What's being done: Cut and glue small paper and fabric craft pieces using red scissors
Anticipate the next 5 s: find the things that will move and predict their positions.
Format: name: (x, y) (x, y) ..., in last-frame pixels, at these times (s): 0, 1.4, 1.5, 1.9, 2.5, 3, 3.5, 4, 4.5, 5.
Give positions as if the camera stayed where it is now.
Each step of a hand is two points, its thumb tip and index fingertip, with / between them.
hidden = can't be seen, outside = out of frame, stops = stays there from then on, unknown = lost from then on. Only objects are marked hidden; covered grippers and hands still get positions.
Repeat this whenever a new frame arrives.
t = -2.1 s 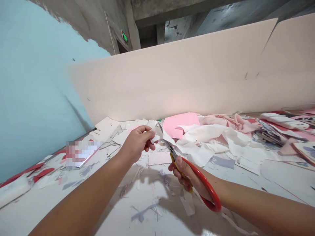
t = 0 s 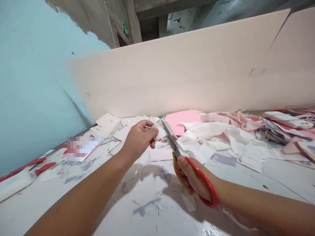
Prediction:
red and yellow handled scissors: (180, 159) (181, 159) (181, 158) (186, 154) (190, 152) (191, 144) (171, 150) (195, 136) (195, 137) (190, 141)
small white fabric piece: (160, 132) (164, 137) (165, 137) (162, 142) (162, 153) (164, 154) (162, 152) (180, 141) (182, 142) (178, 150)
left hand: (157, 131)/(154, 128) (160, 136)/(158, 133) (160, 136)/(158, 134) (159, 140)/(157, 140) (156, 152)/(154, 151) (156, 146)/(154, 148) (157, 149)/(155, 148) (160, 152)/(156, 151) (154, 153)/(153, 158) (154, 154)/(151, 160)

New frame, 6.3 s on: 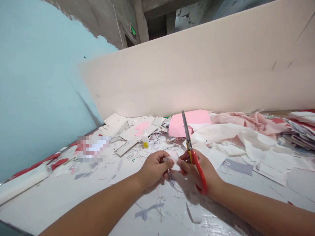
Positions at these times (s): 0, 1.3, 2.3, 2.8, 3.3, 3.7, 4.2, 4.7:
red and yellow handled scissors: (191, 153) (192, 147) (188, 148) (193, 146) (185, 160) stops
small white fabric piece: (174, 161) (170, 163) (160, 143) (159, 142) (151, 136) (155, 138) stops
left hand: (175, 160)/(170, 163) (173, 160)/(167, 158) (163, 146)/(160, 150) (162, 144)/(160, 148) (153, 137)/(151, 141) (157, 140)/(156, 147) (158, 141)/(157, 149) (159, 141)/(159, 148)
right hand: (178, 161)/(184, 160) (177, 156)/(182, 155) (184, 149)/(180, 159) (179, 157)/(185, 156) (180, 158)/(183, 170) (177, 162)/(179, 173) (177, 165)/(182, 175) (174, 160)/(182, 173)

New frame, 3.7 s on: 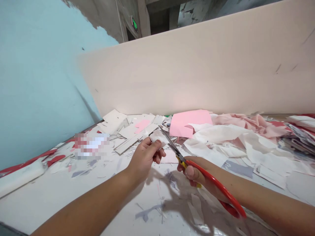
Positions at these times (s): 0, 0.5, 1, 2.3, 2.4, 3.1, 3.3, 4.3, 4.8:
right hand: (183, 165)/(182, 174) (182, 167)/(185, 177) (179, 162)/(185, 175) (175, 162)/(189, 174) (176, 163)/(190, 174) (175, 163)/(190, 174) (174, 164)/(190, 175) (180, 164)/(182, 176) (177, 165)/(189, 176)

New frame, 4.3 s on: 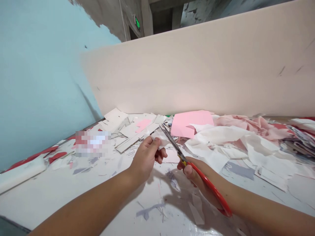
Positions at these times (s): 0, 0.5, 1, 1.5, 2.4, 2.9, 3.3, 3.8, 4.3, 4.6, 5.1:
red and yellow handled scissors: (188, 165) (188, 165) (187, 164) (186, 164) (180, 174) (182, 183) stops
small white fabric piece: (160, 138) (162, 139) (162, 139) (162, 140) (174, 152) (178, 164) (178, 164) (180, 163) (178, 161) (178, 159) (176, 156)
left hand: (159, 137)/(159, 146) (162, 138)/(161, 148) (161, 138)/(162, 147) (161, 138)/(163, 148) (174, 150)/(173, 159) (178, 159)/(179, 166) (173, 163)/(177, 159) (173, 171)/(181, 166) (178, 159)/(173, 159) (179, 159)/(171, 156) (179, 160)/(169, 154)
right hand: (183, 164)/(184, 176) (180, 165)/(190, 176) (178, 163)/(190, 175) (177, 163)/(193, 176) (186, 171)/(194, 177) (179, 157)/(184, 163) (182, 159)/(183, 157) (183, 159)/(184, 159) (180, 162)/(182, 161) (180, 158)/(181, 162) (181, 157)/(183, 162)

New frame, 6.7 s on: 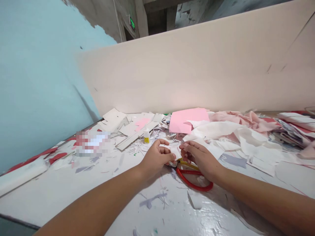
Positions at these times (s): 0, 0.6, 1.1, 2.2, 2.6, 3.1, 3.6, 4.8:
red and yellow handled scissors: (181, 168) (181, 168) (179, 167) (181, 150) (185, 153) (183, 156) stops
small white fabric piece: (175, 150) (174, 150) (165, 142) (153, 131) (156, 132) (158, 134) stops
left hand: (177, 156)/(169, 145) (177, 154)/(171, 153) (169, 145)/(165, 145) (156, 133)/(152, 134) (160, 133)/(155, 134) (160, 135)/(156, 135) (164, 137)/(159, 137) (162, 136)/(158, 137)
right hand: (182, 144)/(183, 150) (177, 152)/(181, 157) (197, 175)/(192, 170) (181, 155)/(182, 159) (181, 160)/(183, 165) (183, 162)/(186, 166) (181, 159)/(180, 164) (176, 158)/(186, 165)

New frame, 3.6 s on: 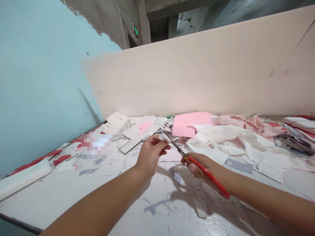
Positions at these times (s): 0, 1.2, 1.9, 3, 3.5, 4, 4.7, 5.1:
red and yellow handled scissors: (189, 160) (187, 159) (181, 168) (189, 163) (188, 163) (188, 163) (189, 160) (186, 158)
small white fabric piece: (164, 139) (163, 138) (171, 145) (163, 136) (164, 137) (165, 138) (166, 139) (166, 140)
left hand: (168, 140)/(163, 141) (167, 139)/(163, 140) (175, 147)/(168, 141) (166, 139)/(159, 139) stops
right hand: (187, 164)/(185, 169) (181, 162)/(191, 170) (186, 173)/(191, 172) (189, 164)/(195, 177) (185, 164)/(191, 178) (183, 163)/(190, 178) (183, 157)/(193, 172) (181, 162)/(189, 166)

